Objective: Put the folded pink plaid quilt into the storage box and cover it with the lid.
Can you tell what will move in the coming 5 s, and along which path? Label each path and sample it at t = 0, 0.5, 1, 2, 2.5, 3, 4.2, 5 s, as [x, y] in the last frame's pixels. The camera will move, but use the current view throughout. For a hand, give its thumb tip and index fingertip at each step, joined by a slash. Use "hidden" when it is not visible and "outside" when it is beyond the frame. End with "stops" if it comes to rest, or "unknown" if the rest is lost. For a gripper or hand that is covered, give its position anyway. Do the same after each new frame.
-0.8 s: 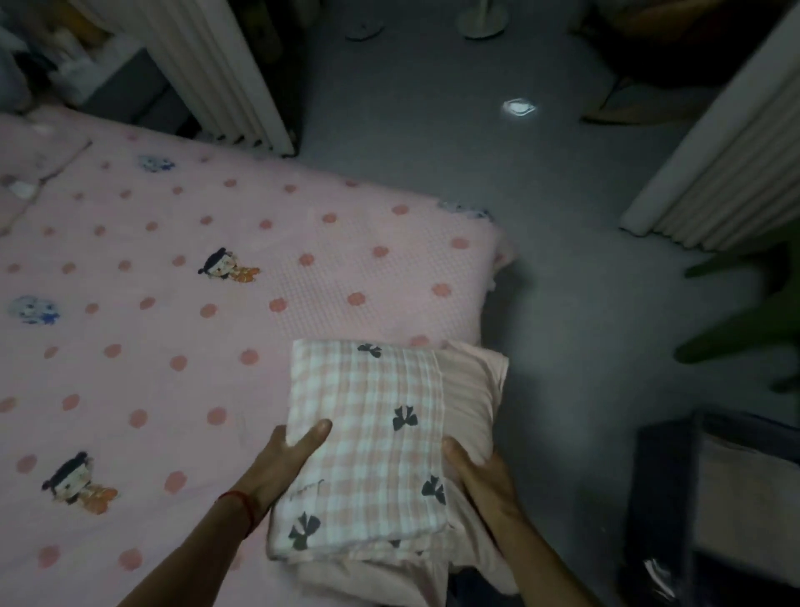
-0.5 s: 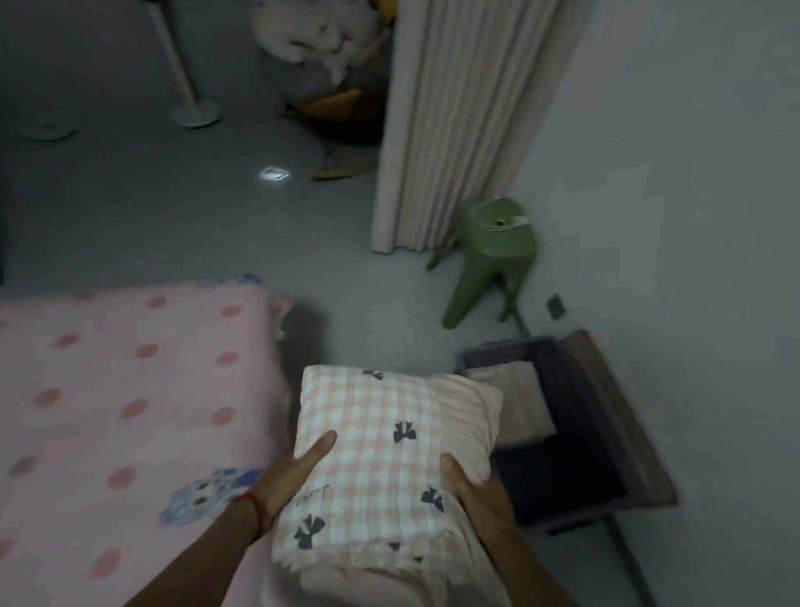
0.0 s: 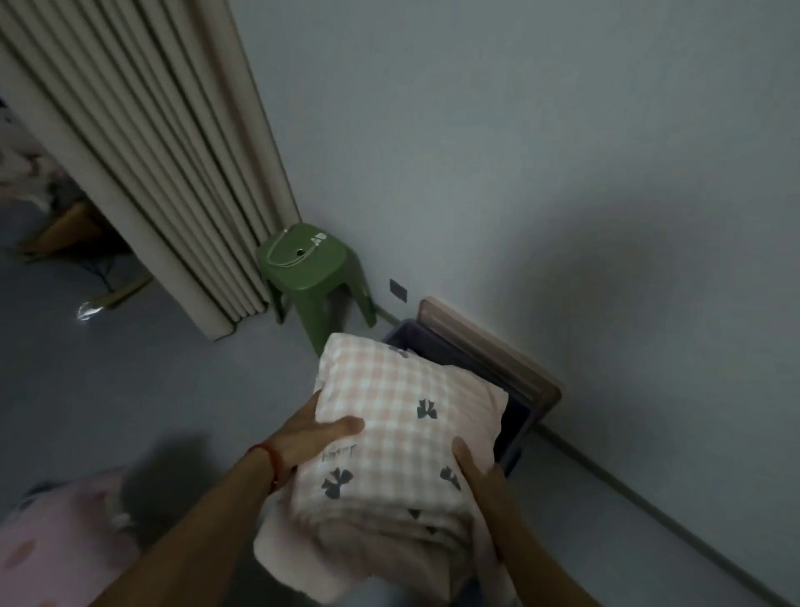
pink plaid quilt: [398, 457] [433, 408] [449, 424] [465, 434] [473, 453] [478, 460] [471, 459] [462, 471]
left hand: [368, 423]/[353, 389] [431, 360]/[412, 343] [471, 402]/[464, 384] [458, 421]/[460, 411] [455, 419]/[458, 427] [455, 424]/[454, 436] [465, 438]/[455, 420] [477, 317]/[476, 319]
right hand: [454, 437]/[470, 454] [483, 396]/[490, 416] [481, 410]/[486, 428] [461, 410]/[512, 430] [469, 430]/[513, 436] [469, 441]/[514, 447] [488, 447]/[499, 452] [547, 367]/[544, 368]

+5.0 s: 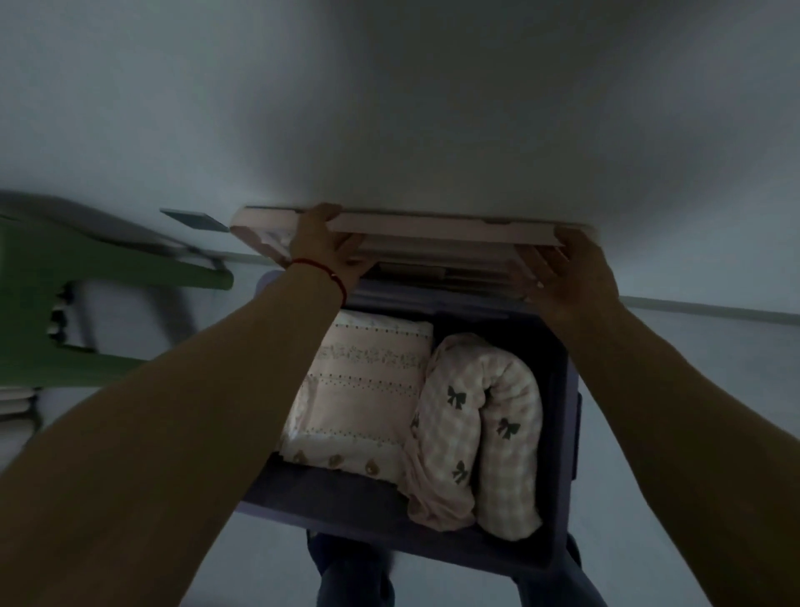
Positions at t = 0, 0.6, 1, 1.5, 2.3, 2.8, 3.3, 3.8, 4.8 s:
pink storage box lid: [415, 245] [365, 326] [345, 428] [387, 424] [393, 415] [396, 403] [394, 401] [391, 412] [385, 406]
left hand: [350, 210]/[351, 214] [229, 274]/[293, 290] [186, 496]/[266, 481] [279, 538]/[266, 558] [390, 463]/[399, 387] [437, 460]/[460, 377] [437, 459]/[460, 377] [416, 449]/[427, 389] [251, 391]/[230, 387]
right hand: [547, 235]/[538, 236] [635, 327]/[625, 333] [591, 580]/[601, 567] [547, 575]/[595, 564] [534, 478]/[565, 434] [561, 431]/[586, 435] [563, 446]/[573, 449] [480, 432]/[506, 391] [309, 439]/[290, 387]

